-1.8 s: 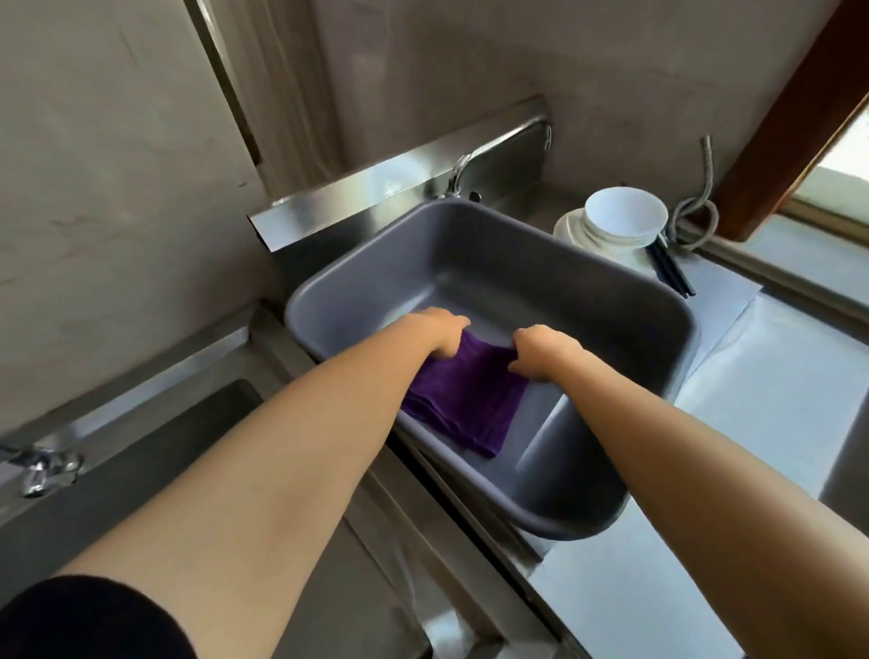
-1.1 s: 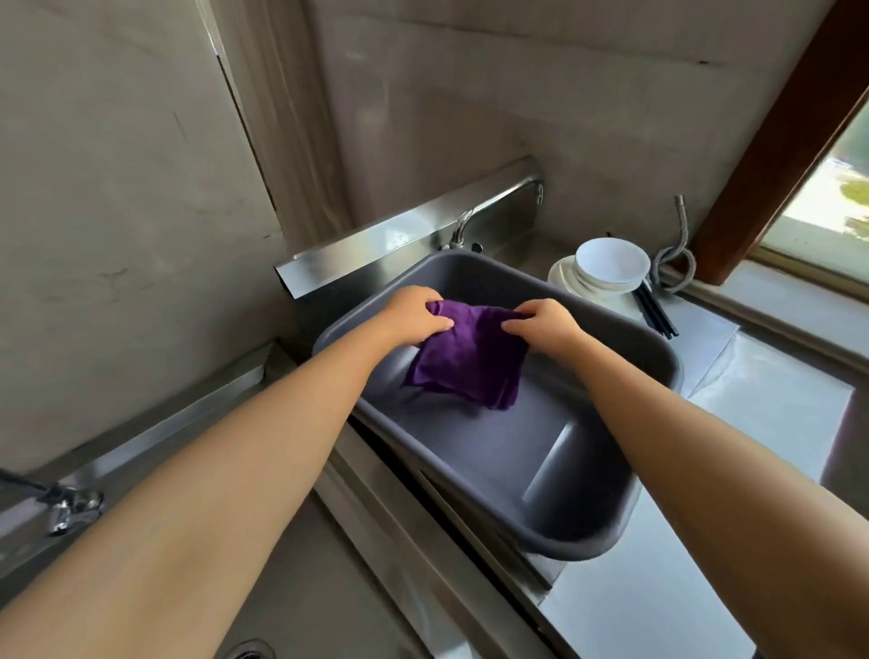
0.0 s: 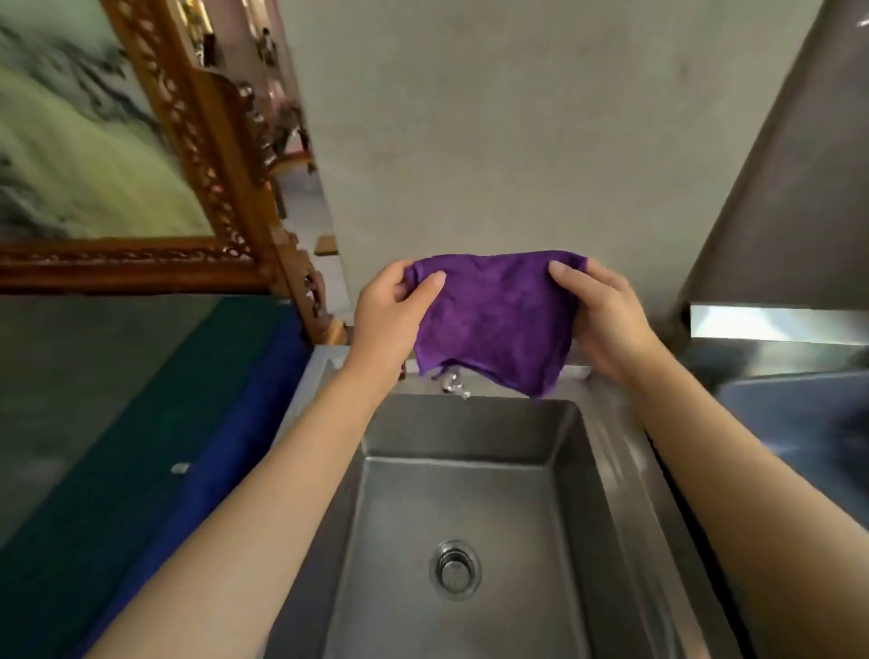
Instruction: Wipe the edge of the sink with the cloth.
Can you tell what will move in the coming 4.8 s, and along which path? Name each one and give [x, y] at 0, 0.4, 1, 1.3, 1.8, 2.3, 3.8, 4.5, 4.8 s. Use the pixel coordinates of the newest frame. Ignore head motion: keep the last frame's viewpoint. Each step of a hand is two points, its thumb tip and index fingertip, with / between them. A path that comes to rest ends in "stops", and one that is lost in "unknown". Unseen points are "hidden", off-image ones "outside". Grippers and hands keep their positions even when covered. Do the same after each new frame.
purple cloth: [496, 319] [310, 421] [286, 489] [293, 470] [321, 405] [327, 391] [399, 386] [358, 388] [340, 364]
left hand: [439, 274]/[440, 272] [254, 394]/[259, 387] [248, 456]/[254, 454] [269, 430]/[271, 422] [276, 471]/[270, 448] [300, 459]/[283, 450] [327, 410]/[309, 389] stops
right hand: [547, 267]/[536, 266] [337, 371]/[328, 373] [319, 444]/[320, 451] [292, 450]/[304, 420] [296, 413]/[299, 391] [303, 395]/[307, 376] [383, 394]/[389, 378] [353, 376]/[343, 364] [319, 353]/[318, 349]

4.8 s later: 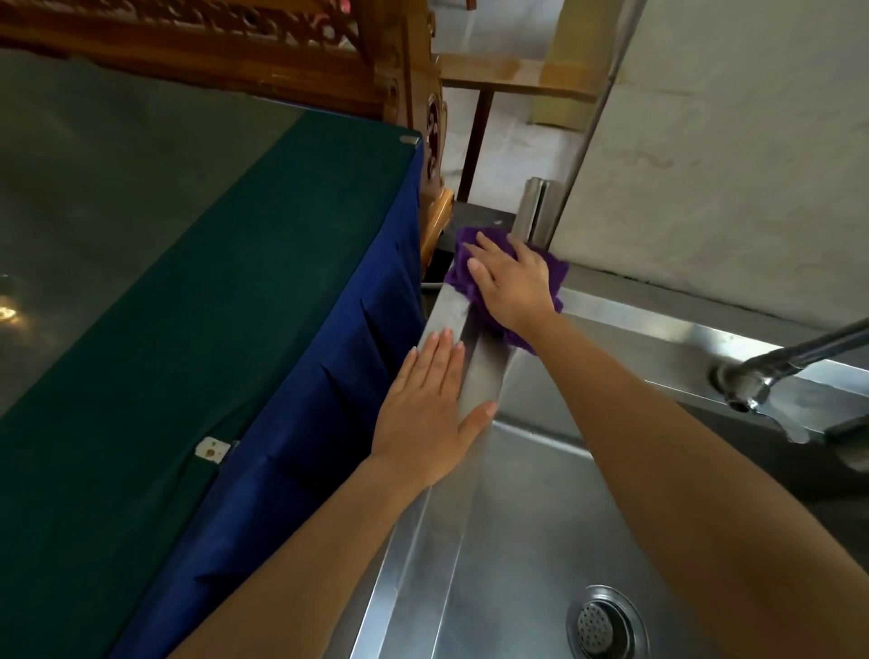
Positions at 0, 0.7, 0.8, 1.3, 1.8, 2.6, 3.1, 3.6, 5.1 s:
purple cloth: [502, 281] [461, 388] [454, 412] [397, 602] outside outside outside outside outside
left hand: [493, 397]/[458, 330] [437, 550]/[407, 472] [428, 591]/[400, 501] outside outside outside outside outside outside
right hand: [478, 255]/[470, 243] [434, 396]/[422, 358] [425, 427]/[412, 383] [356, 645]/[343, 568] outside outside outside outside outside

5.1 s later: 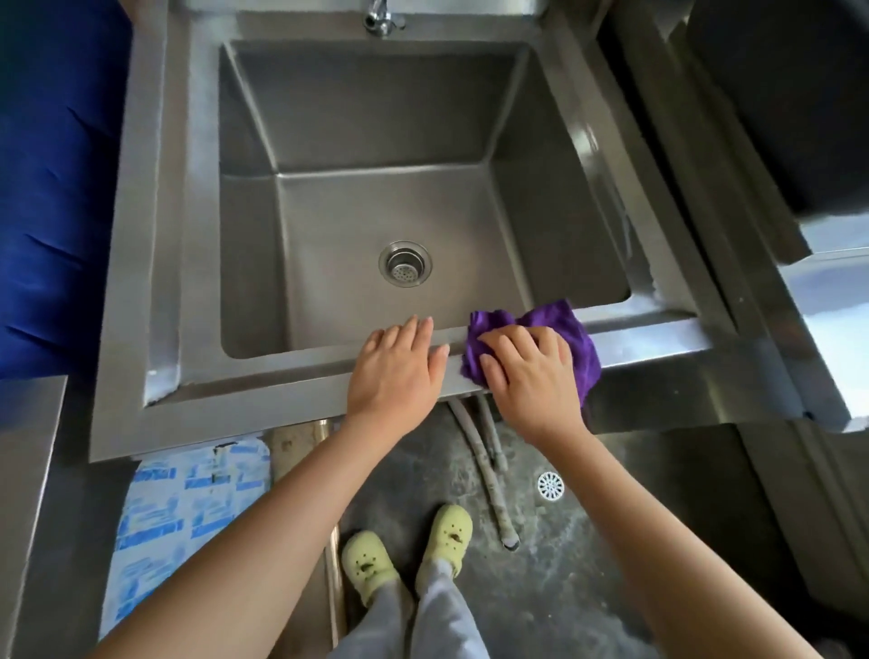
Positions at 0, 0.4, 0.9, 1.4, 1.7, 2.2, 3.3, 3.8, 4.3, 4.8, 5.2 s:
purple cloth: [532, 349] [582, 343] [675, 320] [673, 312] [673, 304] [608, 288] [629, 277] [631, 258] [613, 211] [599, 166] [588, 142]
left hand: [442, 344]/[422, 319] [456, 340]/[425, 321] [526, 332]/[489, 313] [526, 333]/[486, 326] [567, 318]/[539, 296] [601, 226]/[603, 221] [654, 293]/[668, 266] [636, 265]/[651, 228] [629, 226]/[633, 196] [607, 171]/[609, 145] [596, 148]/[598, 121]
right hand: [489, 351]/[489, 342] [541, 334]/[544, 340] [637, 315]/[636, 316] [632, 310]/[628, 299] [643, 295]/[634, 283] [681, 267]/[687, 237] [676, 291]/[693, 255] [664, 263]/[677, 231] [651, 211]/[659, 191] [635, 203]/[656, 174] [624, 162]/[641, 134]

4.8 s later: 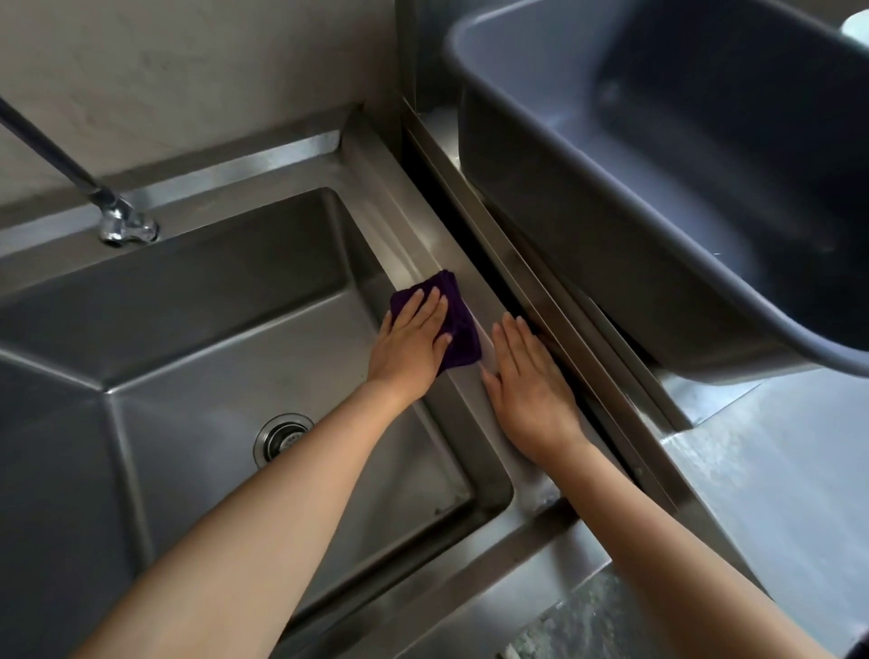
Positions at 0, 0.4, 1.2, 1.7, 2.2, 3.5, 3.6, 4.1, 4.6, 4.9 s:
purple cloth: [437, 322] [419, 293] [377, 231] [356, 198] [350, 206] [253, 182] [284, 174] [304, 151] [356, 182] [348, 156]
left hand: [446, 329]/[442, 292] [427, 300]/[423, 264] [390, 236]/[383, 208] [369, 202]/[361, 179] [357, 206]/[326, 193] [239, 233]/[176, 207] [234, 220]/[185, 199] [257, 169]/[226, 138] [259, 172]/[227, 139] [261, 175]/[229, 139]
right hand: [486, 366]/[499, 320] [458, 319]/[468, 276] [406, 233]/[411, 198] [387, 200]/[381, 156] [380, 195]/[374, 161] [261, 208]/[249, 176] [290, 199]/[282, 169] [273, 160]/[283, 133] [335, 208]/[337, 184] [337, 130]/[341, 112]

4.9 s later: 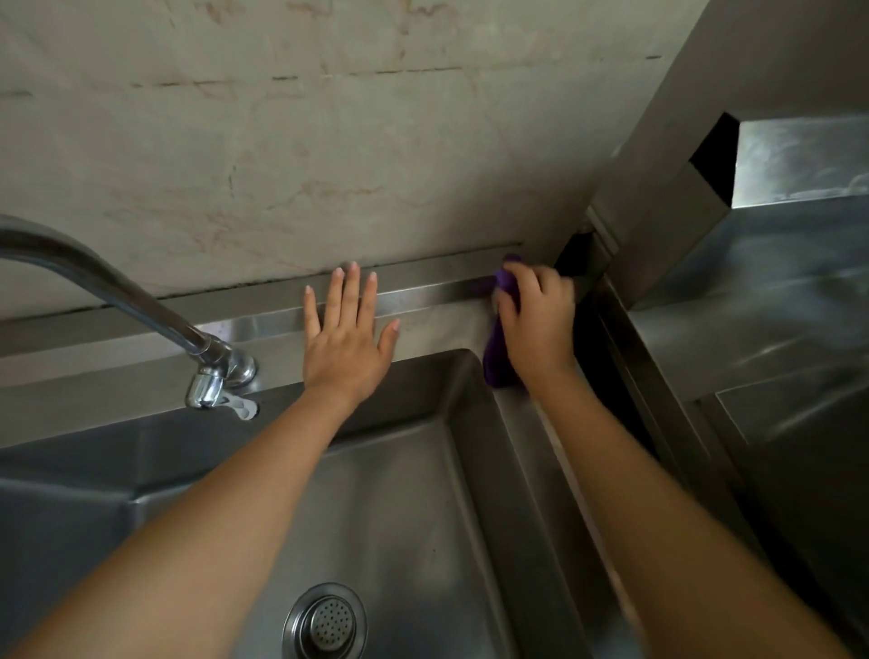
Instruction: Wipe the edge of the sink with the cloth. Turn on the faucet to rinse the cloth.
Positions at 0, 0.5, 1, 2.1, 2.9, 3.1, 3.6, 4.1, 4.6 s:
purple cloth: [508, 323] [526, 388] [488, 354] [350, 375] [463, 379] [409, 451] [207, 549] [174, 545] [167, 549]
left hand: [392, 320]/[366, 270] [391, 321]/[365, 272] [367, 355]/[335, 308] [188, 448]/[135, 391] [202, 450]/[140, 389] [196, 450]/[137, 393] [191, 515]/[219, 508] [144, 521]/[187, 498] [131, 530]/[172, 508]
right hand: [504, 293]/[511, 267] [491, 395]/[498, 362] [452, 355]/[465, 318] [328, 381]/[317, 341] [452, 379]/[459, 337] [407, 416]/[414, 381] [237, 462]/[241, 478] [176, 375]/[210, 409] [181, 374]/[218, 387]

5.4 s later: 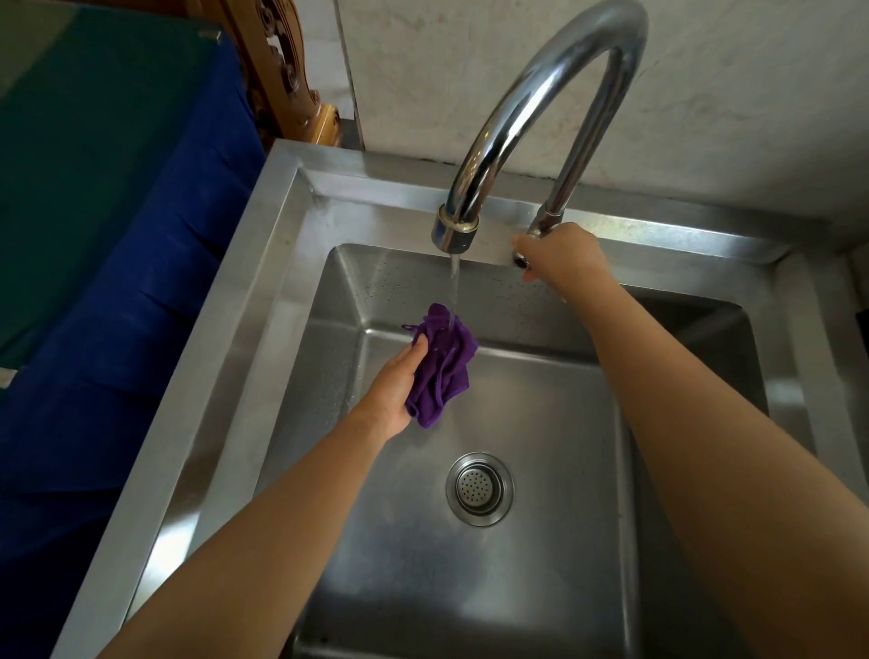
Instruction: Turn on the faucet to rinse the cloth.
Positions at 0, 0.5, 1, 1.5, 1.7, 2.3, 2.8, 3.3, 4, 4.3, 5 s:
purple cloth: [443, 364] [445, 363] [448, 368] [467, 370] [469, 371] [461, 369] [456, 343] [461, 357] [467, 361] [440, 385] [443, 392]
left hand: [429, 337]/[449, 337] [431, 340]/[449, 337] [419, 324]/[442, 337] [438, 313]/[453, 321] [442, 323]/[456, 319] [454, 328]/[475, 348] [438, 303]/[450, 307] [457, 295]/[469, 300] [447, 327]/[445, 321] [440, 303]/[467, 328] [437, 306]/[464, 321]
right hand: [523, 238]/[524, 251] [552, 277]/[577, 268] [480, 365]/[469, 356] [502, 327]/[483, 334] [482, 344]/[488, 341] [474, 299]/[473, 325] [444, 338]/[459, 313] [457, 329]/[451, 321] [479, 295]/[478, 298] [421, 316]/[442, 335] [435, 287]/[446, 317]

